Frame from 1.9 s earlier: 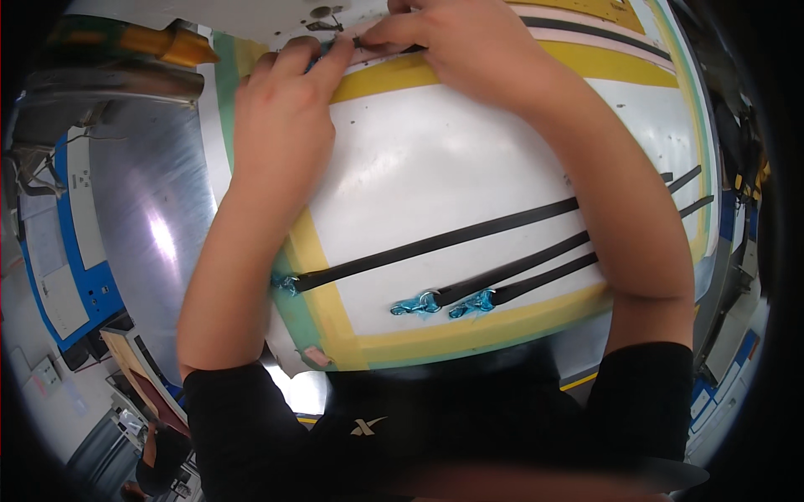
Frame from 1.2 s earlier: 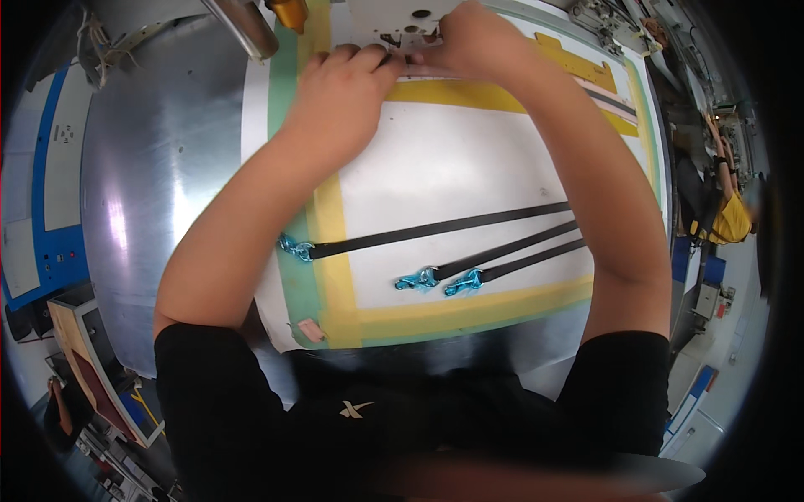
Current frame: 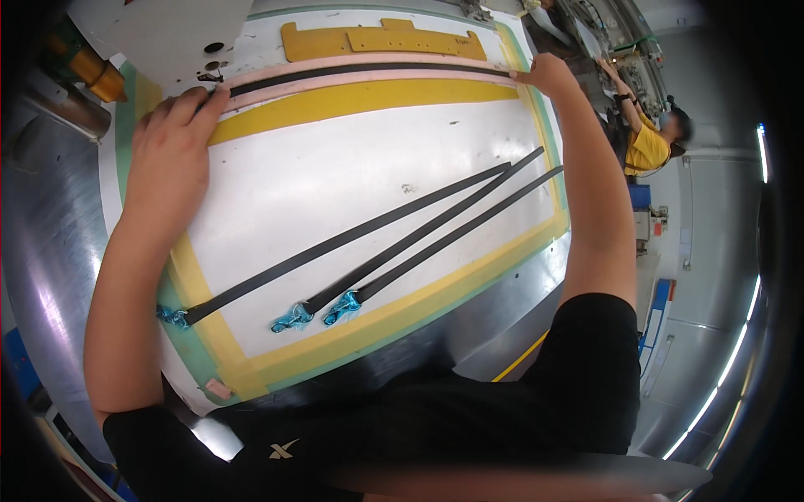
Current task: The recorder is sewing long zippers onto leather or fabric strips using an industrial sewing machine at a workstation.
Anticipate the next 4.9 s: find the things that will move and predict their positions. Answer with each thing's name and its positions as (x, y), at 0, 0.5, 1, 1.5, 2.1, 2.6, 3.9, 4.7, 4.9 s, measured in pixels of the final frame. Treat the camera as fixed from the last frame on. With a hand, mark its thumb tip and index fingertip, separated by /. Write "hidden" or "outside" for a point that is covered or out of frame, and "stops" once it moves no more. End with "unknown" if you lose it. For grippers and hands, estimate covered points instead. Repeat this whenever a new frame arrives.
black strap with blue clasp: (383, 65) (375, 67) (369, 66) (369, 65) (379, 64) (376, 64) (365, 65) (378, 64) (379, 60)
left hand: (179, 142)/(216, 89) (225, 131)/(225, 87) (234, 148)/(225, 106) (237, 155)/(223, 114) (249, 155)/(232, 96) (246, 150)/(213, 94) (252, 154)/(216, 98) (267, 142)/(231, 92) (260, 140)/(227, 91)
right hand: (510, 79)/(534, 76) (517, 84)/(514, 77) (286, 107)/(286, 95) (287, 101)/(286, 92) (286, 97)/(283, 89) (288, 97)/(282, 89) (287, 108)/(280, 99) (292, 104)/(286, 88) (305, 97)/(292, 85)

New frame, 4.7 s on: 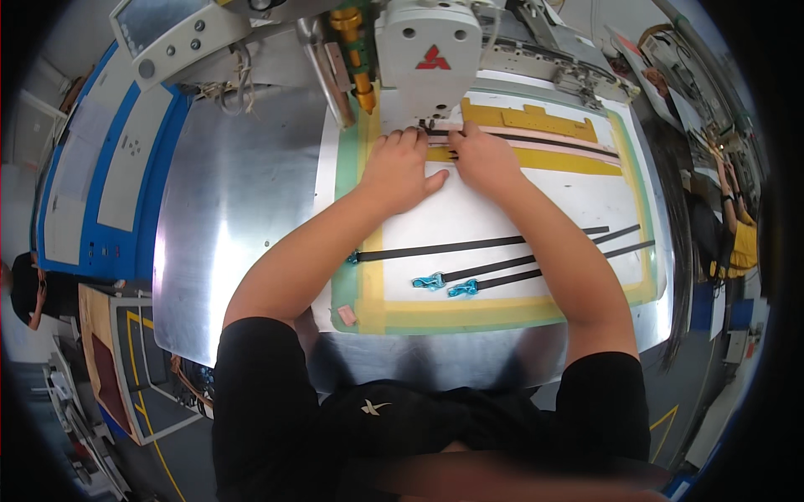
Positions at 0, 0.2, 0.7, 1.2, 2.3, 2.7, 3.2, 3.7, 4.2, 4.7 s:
black strap with blue clasp: (520, 138) (521, 136) (516, 137) (495, 136) (489, 135) (487, 136) (485, 134) (478, 132) (469, 133) (460, 132)
left hand: (441, 175)/(422, 135) (436, 172)/(419, 133) (441, 173)/(422, 139) (464, 169)/(442, 136) (481, 174)/(461, 135) (491, 176)/(469, 137) (509, 177)/(489, 135) (515, 174)/(496, 138) (528, 179)/(509, 138) (531, 180)/(508, 142)
right hand: (462, 154)/(458, 142) (470, 152)/(462, 142) (468, 144)/(458, 138) (514, 149)/(498, 133) (517, 153)/(504, 144) (532, 157)/(514, 145) (537, 156)/(521, 148) (559, 159)/(542, 148) (558, 160)/(540, 148) (573, 163)/(558, 151)

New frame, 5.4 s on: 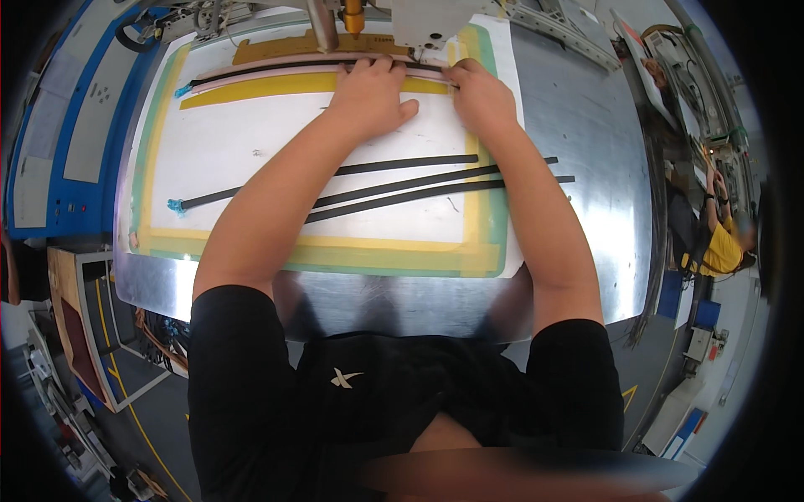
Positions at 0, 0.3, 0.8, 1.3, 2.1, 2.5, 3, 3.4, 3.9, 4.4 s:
black strap with blue clasp: (314, 64) (312, 65) (303, 66) (306, 68) (305, 70) (309, 70) (316, 70) (357, 75) (406, 79) (431, 76)
black strap with blue clasp: (329, 172) (329, 172) (329, 172) (329, 172) (329, 172) (329, 172) (329, 172) (329, 172) (377, 186) (374, 179)
black strap with blue clasp: (408, 183) (408, 183) (408, 183) (408, 183) (408, 183) (408, 183) (408, 183) (408, 183) (452, 180) (433, 182)
black strap with blue clasp: (427, 192) (427, 192) (427, 192) (427, 192) (427, 192) (427, 192) (427, 192) (427, 192) (462, 187) (451, 189)
left hand: (410, 106)/(398, 70) (417, 109)/(407, 69) (422, 112)/(411, 69) (306, 95)/(285, 69) (268, 100)/(256, 76) (267, 101)/(256, 76) (286, 103)/(272, 75) (265, 109)/(261, 82) (319, 118)/(325, 85) (334, 109)/(331, 71)
right hand: (464, 88)/(445, 74) (456, 92)/(440, 79) (445, 95)/(429, 77) (446, 92)/(430, 79) (445, 83)/(440, 67) (434, 88)/(432, 70) (448, 91)/(446, 81) (415, 209)/(404, 164) (410, 195)/(408, 176) (354, 95)/(370, 88)

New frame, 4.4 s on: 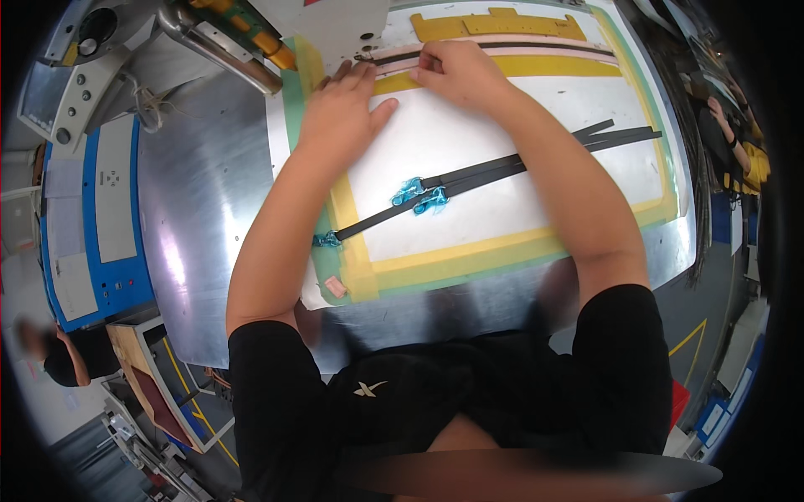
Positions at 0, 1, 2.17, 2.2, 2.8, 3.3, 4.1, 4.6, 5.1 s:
black strap with blue clasp: (492, 44) (479, 48) (475, 49) (476, 48) (484, 48) (486, 46) (488, 46) (470, 45) (460, 43)
left hand: (392, 103)/(372, 60) (382, 97)/(360, 67) (393, 99)/(362, 68) (394, 99)/(361, 69) (400, 107)/(355, 71) (398, 107)/(358, 69) (406, 104)/(376, 68) (404, 100)/(376, 66) (420, 95)/(391, 56)
right hand: (411, 83)/(424, 70) (424, 72)/(404, 64) (427, 77)/(406, 66) (426, 78)/(406, 66) (429, 74)/(409, 65) (426, 72)/(416, 65) (431, 70)/(418, 65) (453, 65)/(437, 58) (460, 64)/(439, 53)

